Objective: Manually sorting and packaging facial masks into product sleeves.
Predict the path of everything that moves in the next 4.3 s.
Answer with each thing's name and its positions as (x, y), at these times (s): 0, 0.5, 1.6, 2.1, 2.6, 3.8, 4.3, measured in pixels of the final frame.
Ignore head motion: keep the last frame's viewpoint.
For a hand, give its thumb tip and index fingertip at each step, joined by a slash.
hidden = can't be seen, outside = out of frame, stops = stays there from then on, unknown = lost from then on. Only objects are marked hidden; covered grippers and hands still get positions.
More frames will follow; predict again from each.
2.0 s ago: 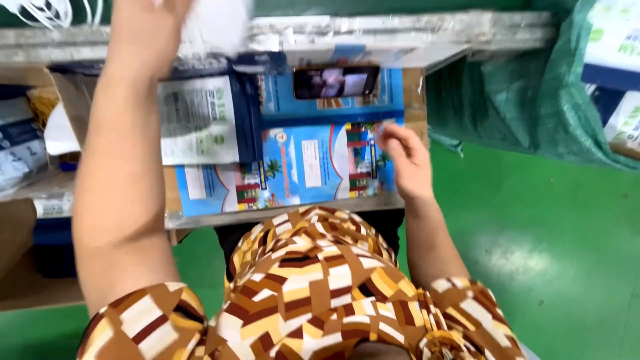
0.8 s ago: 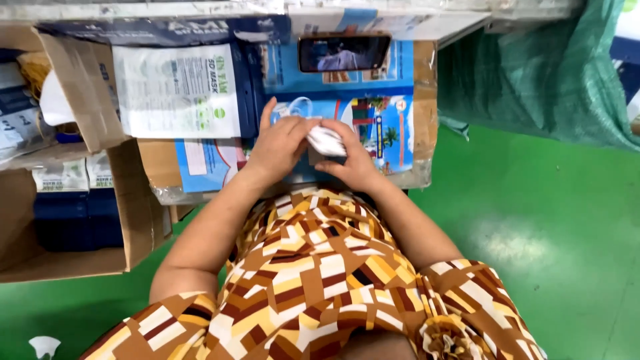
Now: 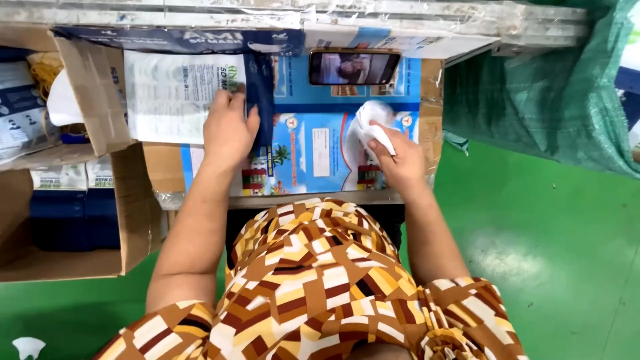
bunch of white face masks: (374, 130) (349, 141) (325, 141) hidden hidden hidden hidden
white and navy mask pouch: (192, 98) (195, 93) (287, 123) (299, 175) (319, 173) hidden hidden
bunch of white face masks: hidden hidden hidden hidden hidden outside (323, 146)
left hand: (257, 107)/(245, 85) (255, 110)/(244, 87) (307, 149)/(299, 144) (301, 144)/(297, 144) (313, 159)/(305, 153) outside (303, 166)/(288, 106)
right hand: (372, 147)/(371, 131) (354, 157)/(350, 133) (313, 160)/(308, 149) (310, 176)/(301, 165) (318, 162)/(320, 153) (374, 134)/(368, 123) (334, 158)/(337, 132)

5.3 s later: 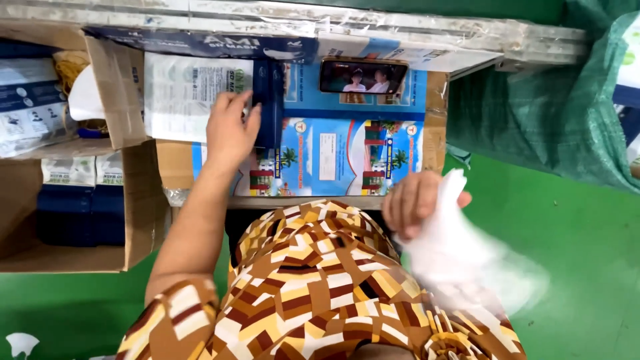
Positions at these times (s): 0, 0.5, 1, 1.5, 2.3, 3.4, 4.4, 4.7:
bunch of white face masks: (455, 245) (322, 155) (324, 147) (316, 160) hidden hidden hidden hidden
white and navy mask pouch: (202, 98) (193, 100) (284, 132) (317, 171) (316, 175) (333, 179) hidden hidden
left hand: (260, 114)/(256, 96) (244, 106)/(240, 109) (305, 155)/(298, 153) (294, 140)/(292, 137) (308, 148)/(302, 149) (300, 164)/(295, 161) outside (294, 150)/(296, 134)
right hand: (374, 180)/(362, 166) (333, 172)/(326, 156) (318, 149)/(318, 143) (310, 177)/(305, 164) (310, 189)/(310, 185) (321, 171)/(327, 167) (425, 142)/(419, 135) (348, 158)/(356, 123)

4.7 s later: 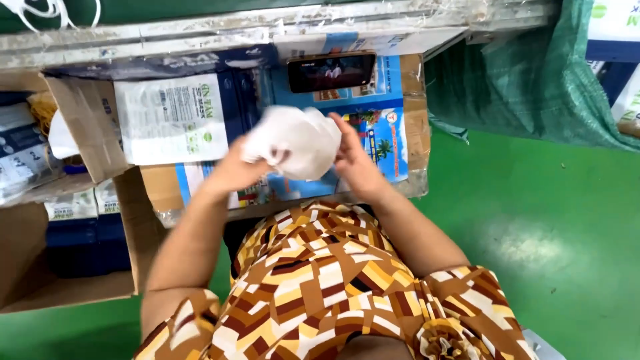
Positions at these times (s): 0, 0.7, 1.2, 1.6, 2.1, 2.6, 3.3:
bunch of white face masks: (297, 142) (313, 160) (316, 175) (316, 171) (315, 157) (417, 233) (289, 171)
white and navy mask pouch: (180, 118) (180, 118) (180, 118) (180, 118) (180, 118) (180, 118) (228, 123)
left hand: (278, 155)/(279, 139) (300, 164)/(285, 104) (267, 124)/(266, 118) (291, 168)/(297, 155) (304, 170)/(304, 133) (233, 126)/(228, 108) (259, 146)/(254, 145)
right hand: (332, 157)/(336, 121) (323, 166)/(318, 153) (326, 181)/(319, 169) (325, 179)/(320, 167) (307, 179)/(317, 131) (354, 177)/(341, 165) (299, 178)/(296, 153)

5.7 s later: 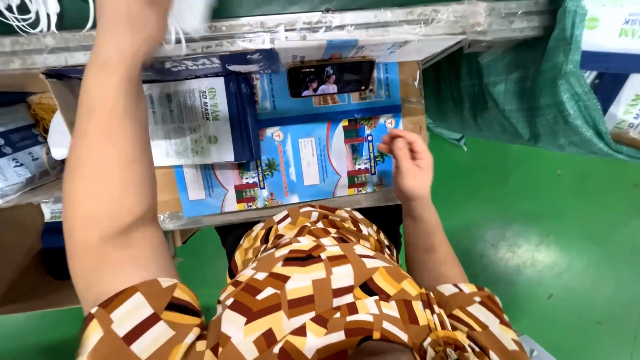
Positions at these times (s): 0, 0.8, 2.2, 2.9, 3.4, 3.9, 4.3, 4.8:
bunch of white face masks: (188, 15) (305, 159) (303, 159) (306, 142) (292, 162) hidden hidden hidden
white and navy mask pouch: (192, 121) (192, 121) (165, 126) (231, 149) (257, 194) (271, 187) (278, 188) (568, 39)
bunch of white face masks: hidden hidden hidden hidden hidden (155, 22) (155, 22) (178, 34)
left hand: (185, 30)/(184, 24) (293, 172)/(298, 131) (227, 118)/(221, 105) (279, 159)/(272, 160) (267, 154)/(262, 151) (267, 158)/(263, 155) (282, 174)/(279, 168) (221, 52)/(196, 24)
right hand: (399, 139)/(396, 128) (307, 175)/(313, 138) (314, 173)/(306, 151) (295, 153)/(298, 142) (294, 183)/(288, 173) (292, 181)/(289, 167) (301, 175)/(301, 172) (491, 122)/(499, 105)

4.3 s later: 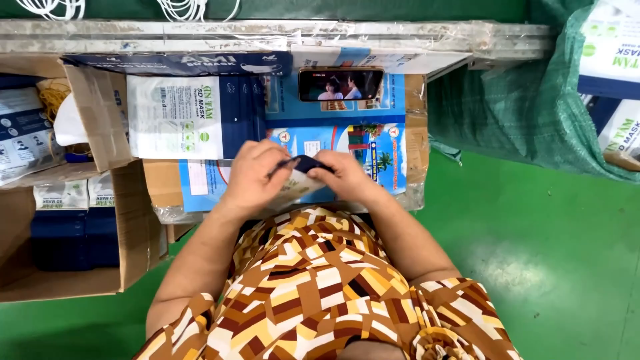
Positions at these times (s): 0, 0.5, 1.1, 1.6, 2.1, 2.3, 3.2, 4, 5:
white and navy mask pouch: (295, 182) (587, 52) (612, 48) (612, 48) (612, 48) hidden hidden hidden hidden
bunch of white face masks: (183, 8) (204, 22) (226, 37) (320, 147) (317, 150) (318, 159) (351, 142) (328, 141) hidden
white and navy mask pouch: (185, 117) (185, 117) (185, 117) (185, 117) (185, 117) (185, 117) (163, 114) (253, 137) (279, 172)
left hand: (294, 170)/(292, 163) (243, 43)/(221, 14) (217, 51)/(210, 35) (292, 173)/(267, 114) (304, 166)/(312, 129) (307, 174)/(314, 132) (231, 118)/(225, 101) (294, 166)/(287, 163) (284, 148)/(282, 150)
right hand: (311, 172)/(312, 168) (504, 129)/(511, 113) (383, 148)/(386, 128) (328, 161)/(336, 136) (320, 167)/(323, 141) (312, 176)/(324, 142) (364, 149)/(362, 135) (313, 151)/(319, 139) (306, 188)/(305, 174)

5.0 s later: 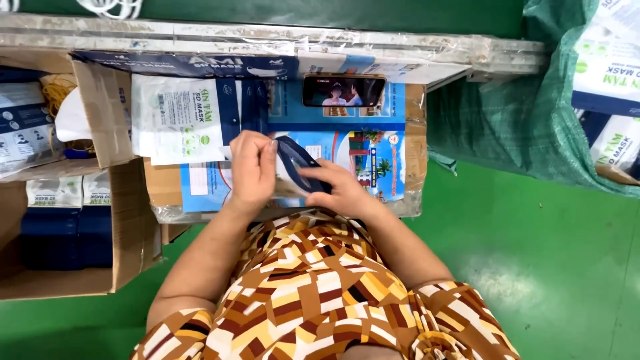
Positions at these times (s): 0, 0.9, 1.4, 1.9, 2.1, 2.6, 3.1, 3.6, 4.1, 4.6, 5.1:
white and navy mask pouch: (290, 172) (314, 158) hidden hidden hidden hidden hidden hidden hidden hidden hidden
bunch of white face masks: (110, 7) (110, 7) outside (314, 161) (312, 165) (312, 167) (329, 193) (318, 153) (315, 163) (312, 162) (306, 173)
white and navy mask pouch: (188, 120) (188, 120) (188, 120) (188, 120) (188, 120) (188, 120) (188, 120) (180, 117) (183, 118) (181, 116) (254, 133)
left hand: (287, 152)/(285, 153) (287, 133)/(284, 119) outside (286, 181)/(274, 121) (300, 186)/(305, 137) (305, 170)/(311, 134) (247, 134)/(246, 113) (223, 124)/(215, 113) (227, 124)/(219, 117) (222, 112)/(211, 105) (284, 165)/(277, 157)
right hand: (307, 191)/(306, 178) (372, 161)/(372, 155) (408, 148)/(406, 137) (326, 169)/(327, 150) (312, 180)/(317, 147) (303, 191)/(317, 145) (343, 192)/(332, 176) (328, 170)/(326, 147) (329, 175)/(315, 155) (321, 178)/(309, 153) (307, 163)/(312, 151)

